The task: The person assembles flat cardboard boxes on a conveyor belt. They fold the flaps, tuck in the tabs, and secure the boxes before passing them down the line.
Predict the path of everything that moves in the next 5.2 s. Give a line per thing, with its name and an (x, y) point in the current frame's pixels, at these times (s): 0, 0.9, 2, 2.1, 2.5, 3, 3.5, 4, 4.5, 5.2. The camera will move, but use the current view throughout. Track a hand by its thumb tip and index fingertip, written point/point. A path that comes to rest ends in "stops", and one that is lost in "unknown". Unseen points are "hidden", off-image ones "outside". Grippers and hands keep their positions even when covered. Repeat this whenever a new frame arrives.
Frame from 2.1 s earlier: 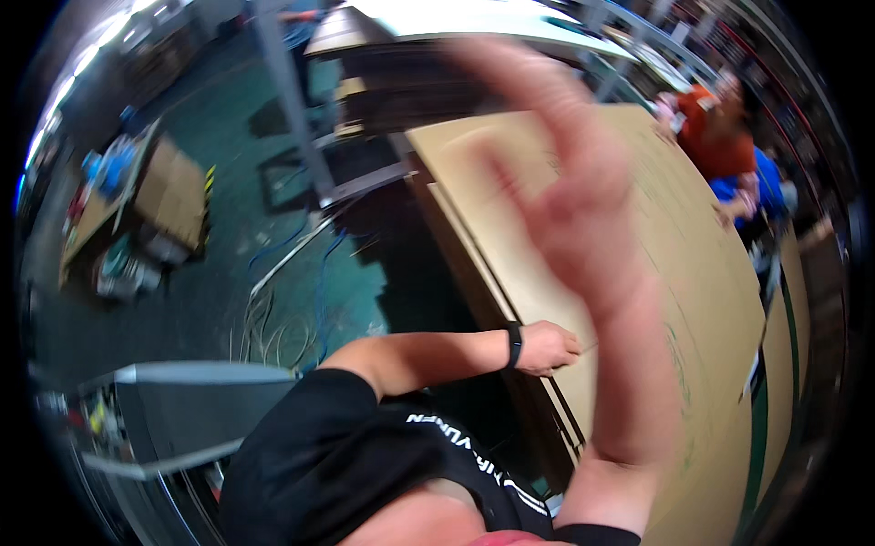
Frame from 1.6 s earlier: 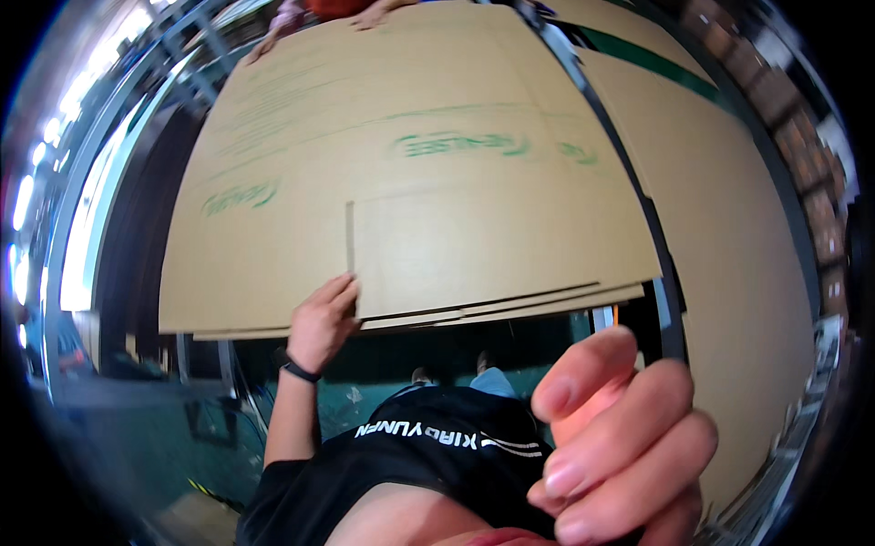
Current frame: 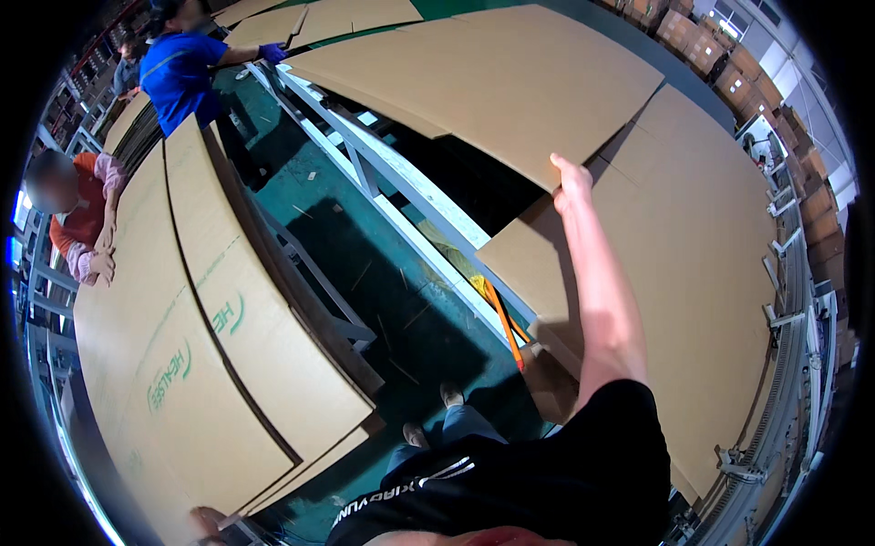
HEALSEE printed flat cardboard box: (492, 85) (517, 133) (201, 492) (183, 521) (170, 456) (165, 432) (167, 421) (144, 480) (151, 450) (150, 406)
left hand: (198, 506)/(193, 500) (478, 252)/(478, 261) (144, 507)/(146, 490) (132, 522)/(133, 509) (210, 542)/(191, 526) (250, 522)/(235, 511) (237, 512)/(221, 499) (232, 507)/(220, 499) (222, 521)/(201, 494) (211, 512)/(208, 499)
right hand: (554, 156)/(558, 158) (685, 159)/(670, 147) (508, 415)/(488, 378) (403, 498)/(385, 465) outside/(260, 543) (427, 440)/(402, 423) (529, 163)/(522, 156) (210, 494)/(182, 483) (244, 385)/(241, 356) (257, 213)/(273, 230)

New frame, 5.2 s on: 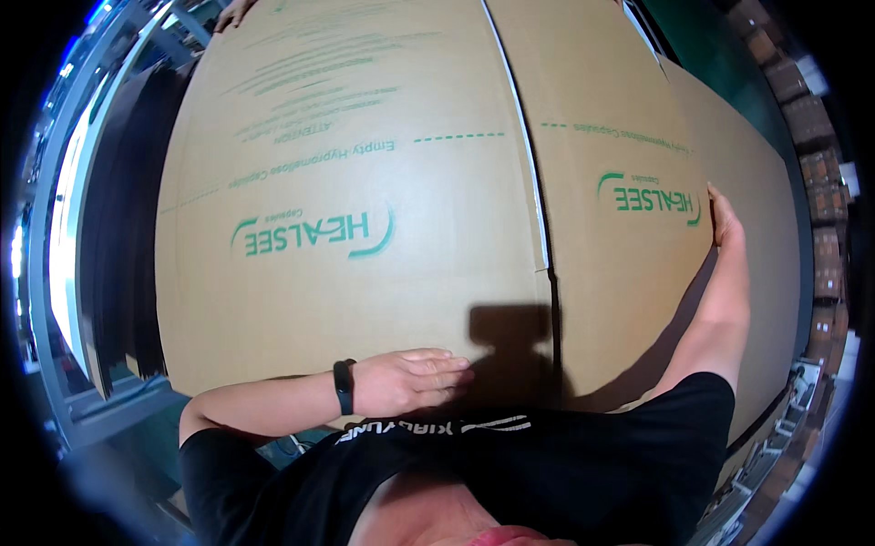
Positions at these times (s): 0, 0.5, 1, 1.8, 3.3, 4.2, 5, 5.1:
HEALSEE printed flat cardboard box: (437, 198) (455, 205) (454, 224) (456, 212) (437, 214) (574, 240) (637, 205) (637, 205)
HEALSEE printed flat cardboard box: (759, 259) (759, 259) (759, 259) (759, 259) (759, 259) (759, 259) (743, 293) (745, 295)
left hand: (430, 406)/(463, 390) (467, 398)/(502, 385) (353, 277)/(360, 249) (162, 235)/(174, 241) (522, 415)/(541, 383) (496, 410)/(514, 378) (676, 411)/(687, 403) (678, 408)/(688, 401)
right hand: (706, 180)/(687, 189) (725, 201)/(718, 220) (720, 207)/(709, 225) (724, 199)/(727, 219) (697, 184)/(697, 191) (598, 347)/(612, 306) (702, 285)/(701, 285) (705, 283)/(702, 285)

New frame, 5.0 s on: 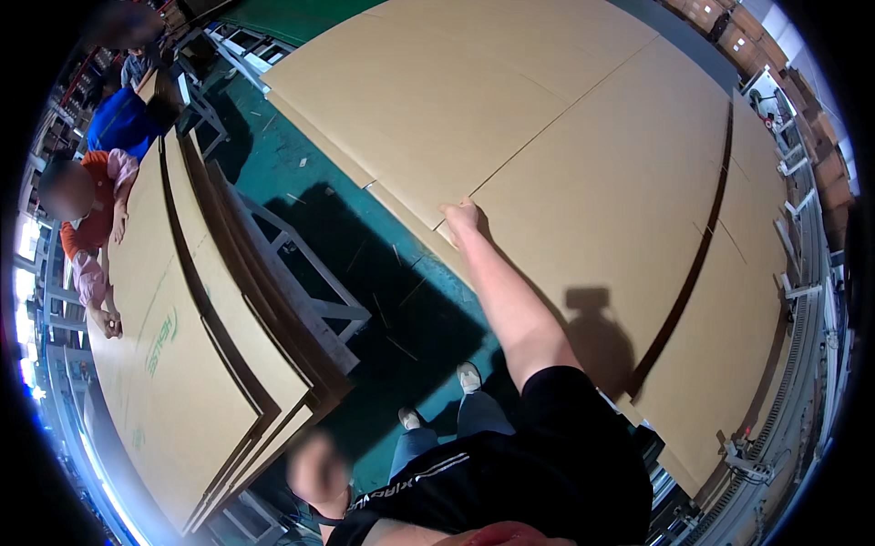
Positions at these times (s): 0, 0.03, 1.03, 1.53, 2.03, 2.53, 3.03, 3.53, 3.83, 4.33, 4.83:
HEALSEE printed flat cardboard box: (533, 136) (540, 134) (549, 129) (491, 72) (466, 2) (492, 14) (394, 113) (202, 340) (177, 409) (160, 409) (164, 357)
left hand: (328, 455)/(323, 445) (331, 450)/(328, 441) (467, 405)/(465, 327) (455, 113)/(361, 15) (434, 121)/(479, 105) (497, 116)/(510, 121) (329, 177)/(332, 174) (128, 465)/(135, 452) (161, 513)/(163, 507) (238, 497)/(223, 485) (232, 488)/(217, 476)
right hand: (443, 209)/(456, 203) (444, 202)/(457, 201) (716, 151)/(712, 172) (672, 262)/(696, 210) outside outside (539, 143)/(528, 155) (408, 283)/(392, 257) (266, 509)/(253, 489) (280, 534)/(277, 529) (221, 443)/(200, 415)

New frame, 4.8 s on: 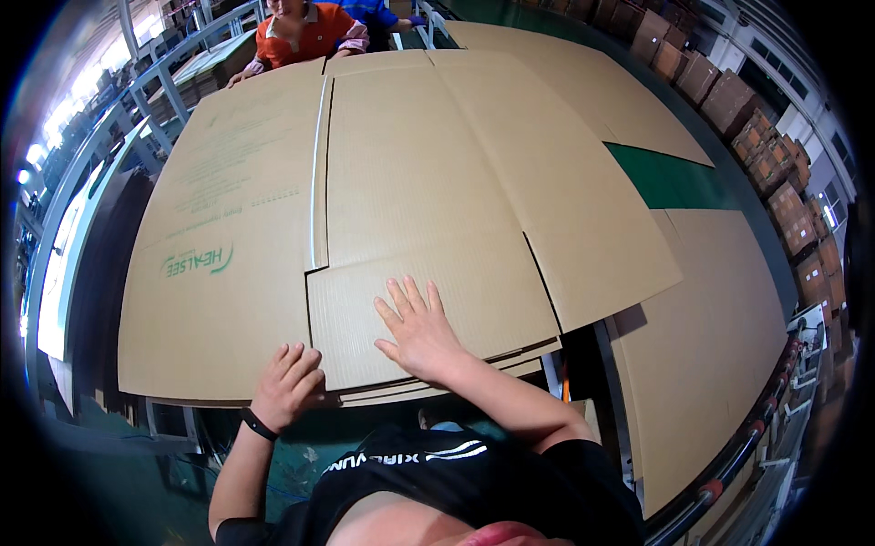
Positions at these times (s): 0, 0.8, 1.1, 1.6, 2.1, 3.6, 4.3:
HEALSEE printed flat cardboard box: (383, 218) (357, 221) (360, 214) (374, 217) (375, 210) (272, 258) (297, 259)
left hand: (318, 396)/(318, 373) (345, 396)/(344, 372) (325, 393)/(326, 379) (322, 388)/(321, 380) (321, 390)/(322, 380) (322, 380)/(309, 370) (319, 379)/(300, 370)
right hand: (382, 343)/(381, 300) (377, 382)/(361, 339) (371, 359)/(362, 324) (643, 284)/(658, 288) (683, 240)/(701, 233) (332, 379)/(313, 358) (322, 377)/(301, 353)

